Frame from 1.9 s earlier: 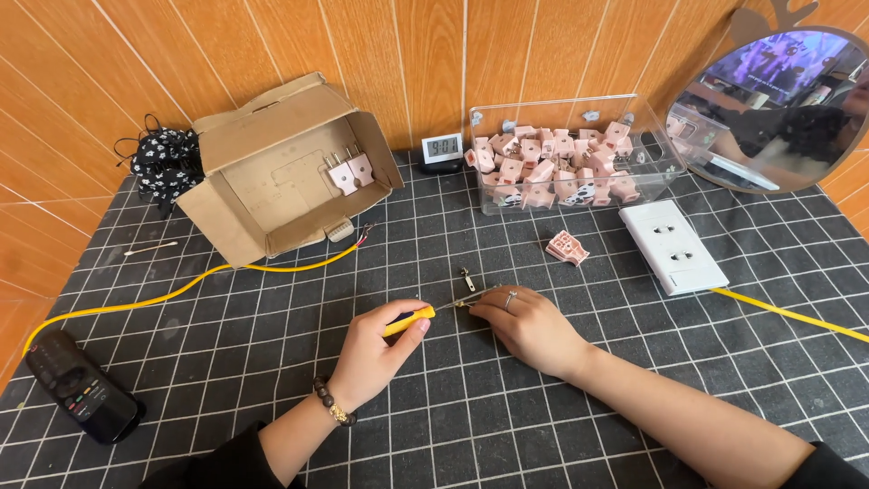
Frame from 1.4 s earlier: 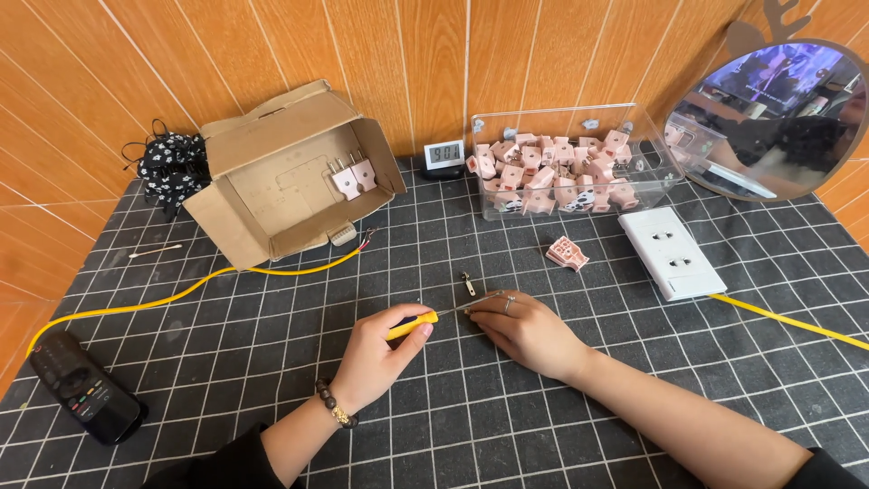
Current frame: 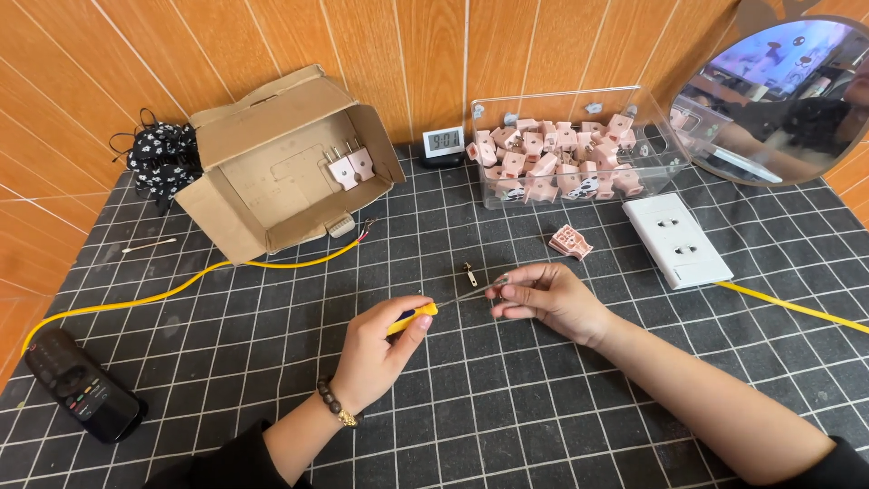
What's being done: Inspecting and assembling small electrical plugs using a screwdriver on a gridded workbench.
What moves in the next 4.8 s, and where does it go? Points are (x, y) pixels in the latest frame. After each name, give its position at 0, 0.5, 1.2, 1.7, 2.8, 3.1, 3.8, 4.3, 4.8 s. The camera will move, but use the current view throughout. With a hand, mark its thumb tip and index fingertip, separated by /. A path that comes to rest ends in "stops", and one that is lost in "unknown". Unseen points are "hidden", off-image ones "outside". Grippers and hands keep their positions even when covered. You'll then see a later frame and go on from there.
yellow and blue screwdriver: (426, 311) (429, 311) (426, 314) (430, 313) (446, 334) (429, 322) (430, 308) (434, 310) (437, 313)
left hand: (427, 321)/(432, 302) (427, 322)/(434, 303) (408, 306)/(423, 305) (430, 315)/(433, 301) (432, 322)/(440, 313) (421, 309)/(426, 310) (423, 315)/(432, 307) (428, 326)/(441, 318) (425, 328)/(446, 328)
right hand: (507, 294)/(494, 286) (513, 283)/(499, 277) (498, 291)/(492, 291) (502, 286)/(495, 284) (496, 289)/(490, 283) (505, 274)/(496, 270) (510, 280)/(502, 271) stops

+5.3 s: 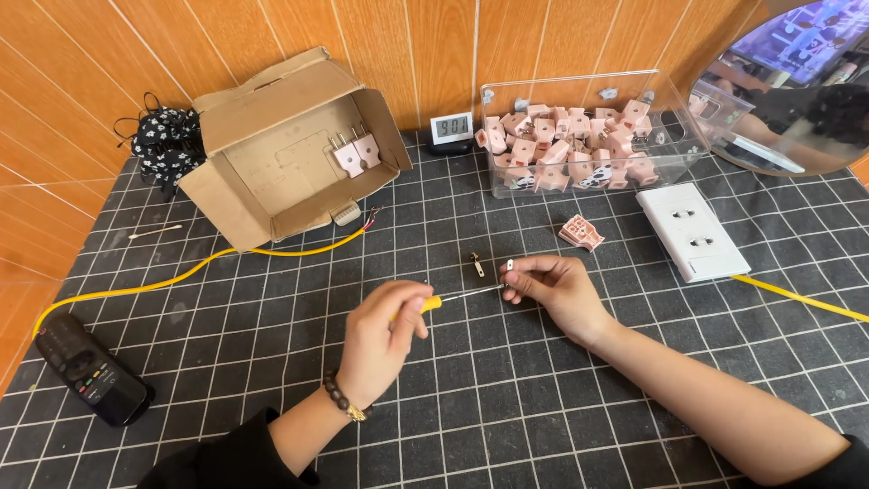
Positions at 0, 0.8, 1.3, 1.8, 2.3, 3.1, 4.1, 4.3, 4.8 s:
yellow and blue screwdriver: (433, 302) (427, 294) (417, 285) (416, 283) (418, 283) (419, 285) (428, 295) (430, 298) (434, 303)
small metal plug pin: (478, 265) (478, 265) (478, 265) (475, 272) (472, 286) hidden (515, 274) stops
left hand: (415, 300)/(431, 294) (429, 300)/(430, 283) (418, 292)/(417, 277) (416, 291)/(414, 276) (417, 292)/(417, 276) (419, 292)/(418, 277) (428, 305)/(430, 290) (429, 308)/(434, 298) (429, 310)/(440, 301)
right hand: (509, 279)/(502, 274) (514, 268)/(512, 261) (490, 311)/(480, 267) (494, 301)/(485, 285) (494, 305)/(485, 298) (493, 319)/(483, 318) (520, 278)/(507, 265) (523, 280)/(513, 270) (518, 283)/(510, 274)

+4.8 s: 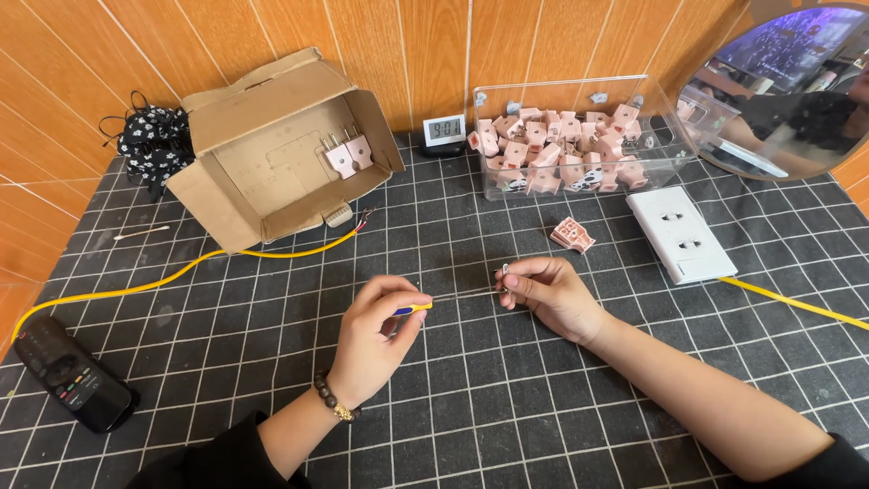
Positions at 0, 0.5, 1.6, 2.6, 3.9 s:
yellow and blue screwdriver: (426, 304) (430, 301) (429, 302) (430, 300) (405, 285)
left hand: (421, 311)/(432, 302) (424, 312)/(434, 293) (424, 308)/(434, 293) (424, 306)/(436, 294) (381, 269)/(363, 253)

